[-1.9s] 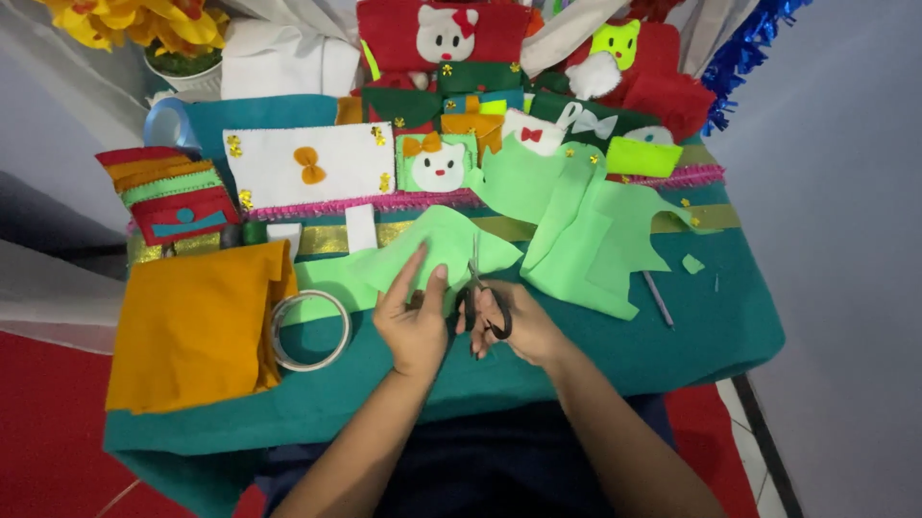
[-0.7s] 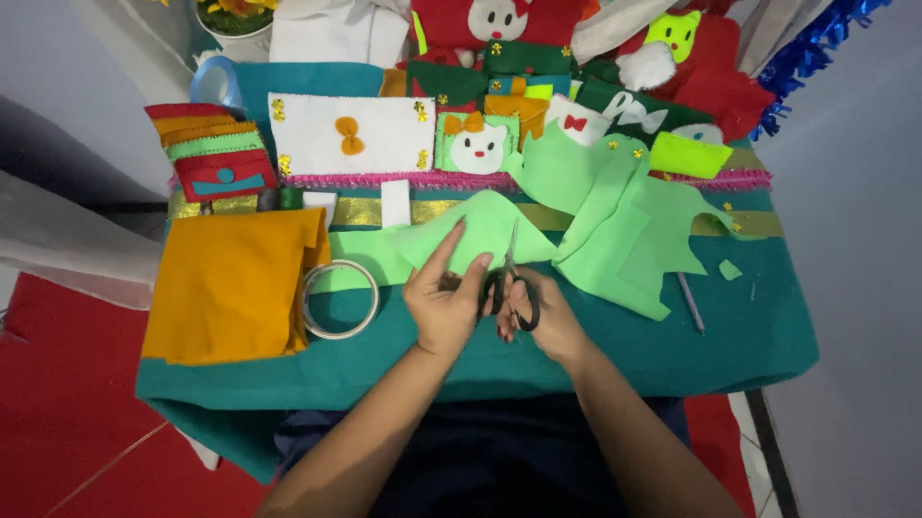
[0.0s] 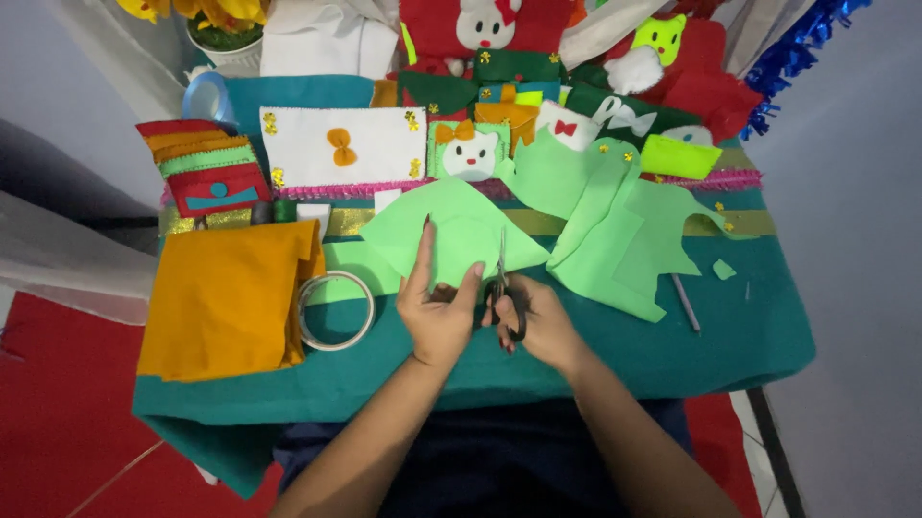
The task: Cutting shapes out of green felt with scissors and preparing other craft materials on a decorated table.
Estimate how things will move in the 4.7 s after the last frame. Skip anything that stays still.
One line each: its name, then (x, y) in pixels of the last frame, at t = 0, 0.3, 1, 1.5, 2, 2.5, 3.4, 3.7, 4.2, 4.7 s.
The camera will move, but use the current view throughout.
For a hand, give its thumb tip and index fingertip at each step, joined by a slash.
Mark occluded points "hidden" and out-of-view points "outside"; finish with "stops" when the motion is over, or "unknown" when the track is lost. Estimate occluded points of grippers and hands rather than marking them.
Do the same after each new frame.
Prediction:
light green felt sheet: (454, 230) (455, 229) (456, 230) (459, 237) (463, 240) (466, 249) stops
left hand: (474, 271)/(426, 236) (475, 269)/(426, 233) (475, 267)/(426, 227) (471, 269)/(442, 243) (471, 260)/(448, 228) (484, 279)/(456, 244) (484, 277)/(445, 246) (484, 275)/(443, 242) (486, 275)/(442, 240) (493, 279)/(445, 238)
right hand: (488, 289)/(495, 313) (486, 290)/(497, 314) (485, 306)/(506, 321) (484, 312)/(504, 324) (492, 318)/(503, 327) (502, 312)/(502, 320) (488, 325)/(499, 320) (489, 328)/(501, 320) (493, 328)/(502, 322) (497, 327)/(500, 312)

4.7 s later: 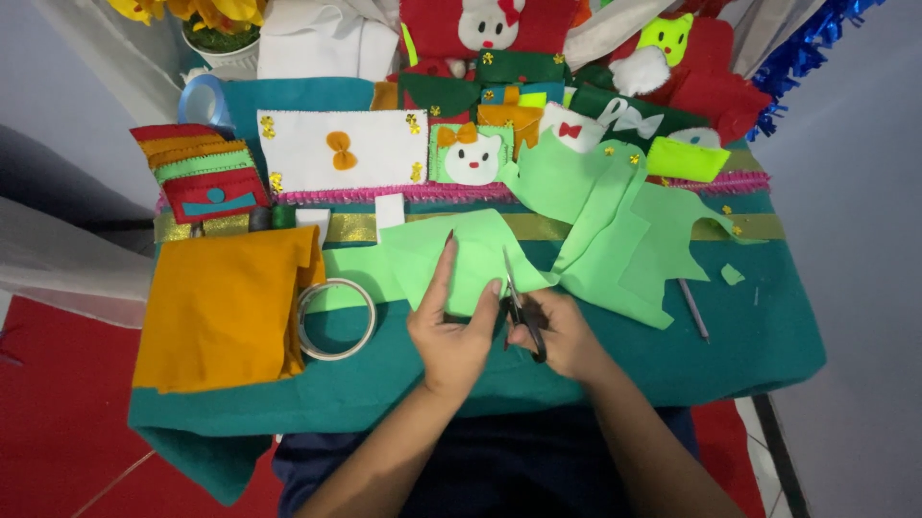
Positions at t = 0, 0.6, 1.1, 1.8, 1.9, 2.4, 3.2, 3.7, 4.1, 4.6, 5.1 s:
light green felt sheet: (464, 256) (460, 256) (458, 255) (455, 251) (455, 250) (462, 249) (462, 247) (466, 250) (467, 246) (474, 238) (473, 238)
left hand: (496, 285)/(448, 244) (499, 282)/(448, 243) (509, 290)/(465, 250) (498, 289)/(463, 246) (496, 290)/(462, 249) (511, 296)/(477, 251) (498, 294)/(474, 257) (502, 301)/(477, 266) (506, 298)/(479, 255) (485, 291)/(464, 255) (482, 292)/(464, 258)
right hand: (501, 334)/(503, 317) (499, 339)/(512, 329) (508, 339)/(511, 321) (502, 346)/(511, 326) (501, 347)/(512, 329) (517, 342)/(507, 328) (513, 359)/(513, 334) (514, 346)/(503, 331) (504, 355)/(514, 338) stops

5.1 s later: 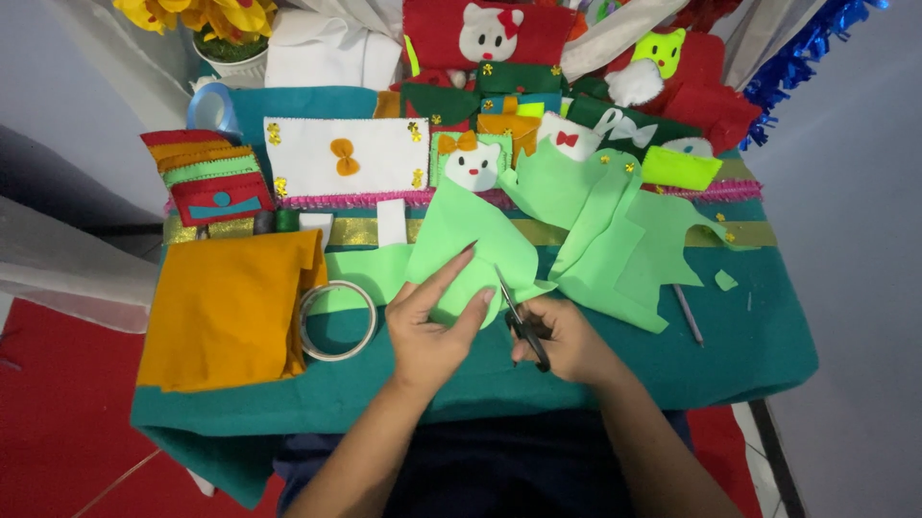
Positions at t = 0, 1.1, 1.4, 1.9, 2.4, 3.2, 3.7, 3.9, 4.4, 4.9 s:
light green felt sheet: (473, 242) (493, 244) (494, 243) (502, 248) (505, 251) (513, 245) (513, 250) (514, 251) (517, 251) (522, 257)
left hand: (481, 294)/(464, 261) (480, 295)/(475, 258) (491, 299)/(475, 262) (493, 305)/(482, 267) (486, 305)/(484, 262) (475, 290)/(462, 252) (488, 293)/(481, 266) stops
right hand: (501, 358)/(515, 341) (504, 358)/(521, 343) (506, 362)/(520, 341) (517, 361)/(517, 341) (514, 363)/(516, 340) (509, 339)/(507, 340) (513, 322)/(497, 305) (506, 321)/(491, 299) (507, 335)/(498, 307) (517, 337)/(507, 301)

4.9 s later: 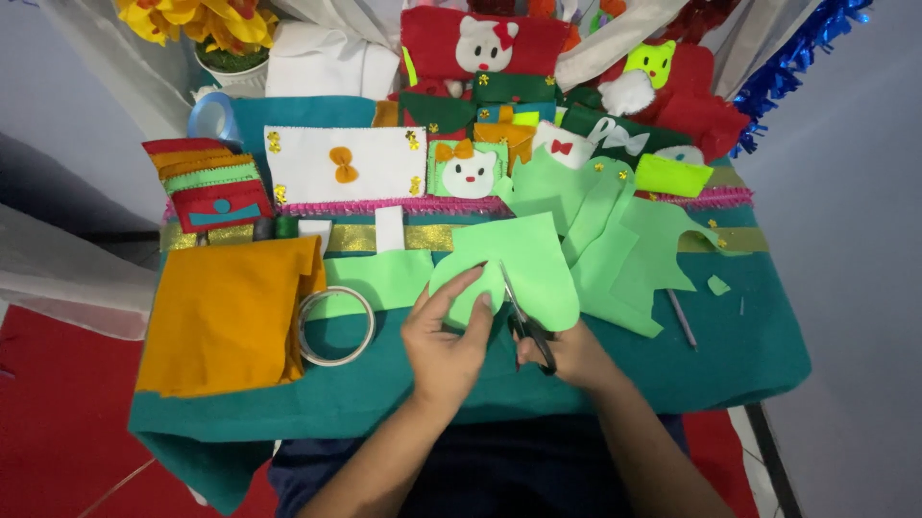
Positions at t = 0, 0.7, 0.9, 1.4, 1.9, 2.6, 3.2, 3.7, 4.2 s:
black-handled scissors: (523, 319) (520, 318) (518, 323) (515, 370) (544, 342) (544, 344) (538, 339) (534, 331) (529, 331)
light green felt sheet: (519, 260) (518, 260) (514, 264) (492, 260) (517, 274) stops
light green felt circle: hidden hidden hidden (438, 285) (472, 300) (478, 307) stops
left hand: (486, 297)/(480, 269) (486, 297)/(483, 271) (493, 293)/(478, 271) (468, 283)/(449, 260) (503, 303)/(491, 279) (505, 304)/(500, 289) (506, 313)/(493, 286) (505, 315)/(493, 288) (499, 303)/(485, 281)
right hand: (514, 341)/(505, 305) (507, 341)/(498, 317) (504, 350)/(497, 324) (510, 375)/(515, 385) (529, 369)/(540, 366) (542, 354)/(551, 369) (546, 364)/(518, 362) (537, 358)/(517, 351) (516, 361)/(520, 352)

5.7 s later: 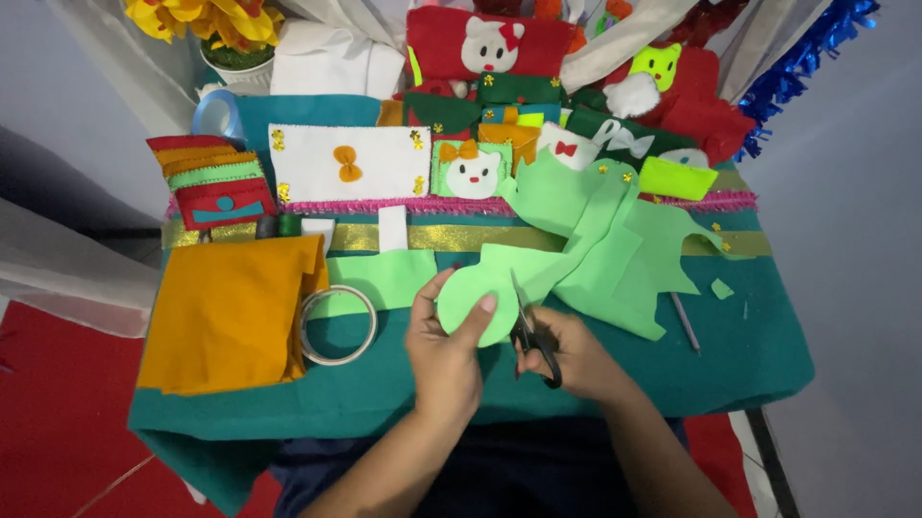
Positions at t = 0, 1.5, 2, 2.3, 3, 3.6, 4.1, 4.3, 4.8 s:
light green felt sheet: (524, 269) (529, 276) (532, 278) (535, 280) (537, 281) (538, 288) stops
left hand: (480, 299)/(444, 275) (474, 302)/(434, 258) (500, 312)/(504, 292) (504, 314)/(500, 293) (504, 313)/(500, 294) (510, 314)/(502, 300) (505, 314)/(496, 301) (505, 313)/(499, 300) (508, 318)/(508, 309)
right hand: (513, 361)/(518, 353) (511, 364)/(531, 344) (517, 364)/(523, 351) (534, 363)/(522, 350) (531, 364)/(536, 348) (538, 363)/(531, 352) (530, 368)/(534, 350) (529, 368)/(540, 351) (538, 364)/(535, 354)

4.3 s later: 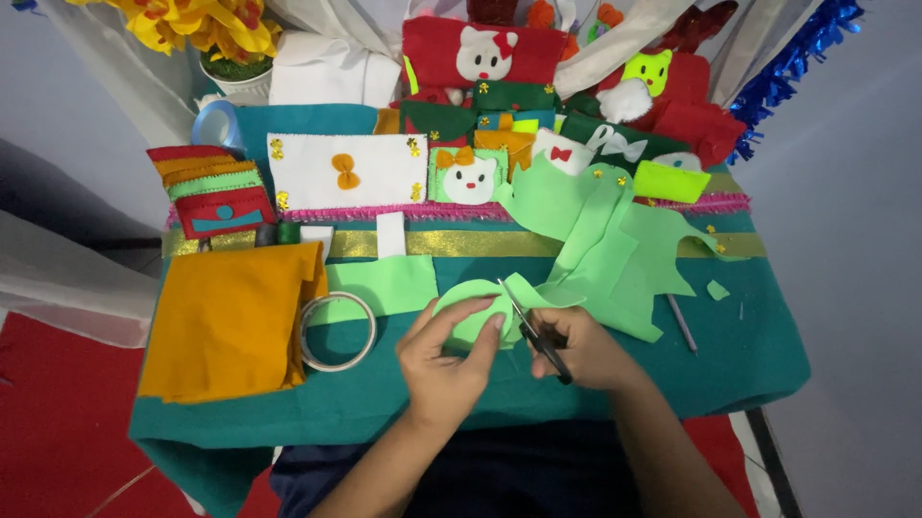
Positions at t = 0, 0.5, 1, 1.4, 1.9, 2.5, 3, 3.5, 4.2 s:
black-handled scissors: (532, 332) (533, 332) (535, 332) (536, 332) (544, 338) (561, 276) (643, 288) (604, 333) (615, 336)
light green felt sheet: (536, 294) (538, 295) (539, 297) (536, 298) (496, 294) stops
light green felt circle: (474, 317) (477, 318) (478, 319) (478, 320) (443, 285) (442, 304) (453, 318) (459, 319) (462, 320)
left hand: (501, 315)/(495, 303) (504, 320)/(504, 311) (506, 320)/(500, 304) (504, 322)/(498, 306) (457, 304)/(440, 272) (435, 316)/(419, 282) (453, 319)/(418, 283) (444, 331)/(434, 290) (486, 349)/(477, 300)
right hand: (526, 370)/(537, 354) (535, 366)/(533, 356) (528, 369)/(538, 356) (527, 374)/(544, 352) (544, 374)/(557, 346) (566, 302)/(588, 256) (646, 309)/(668, 297) (597, 329)/(605, 307) (523, 308)/(539, 302)

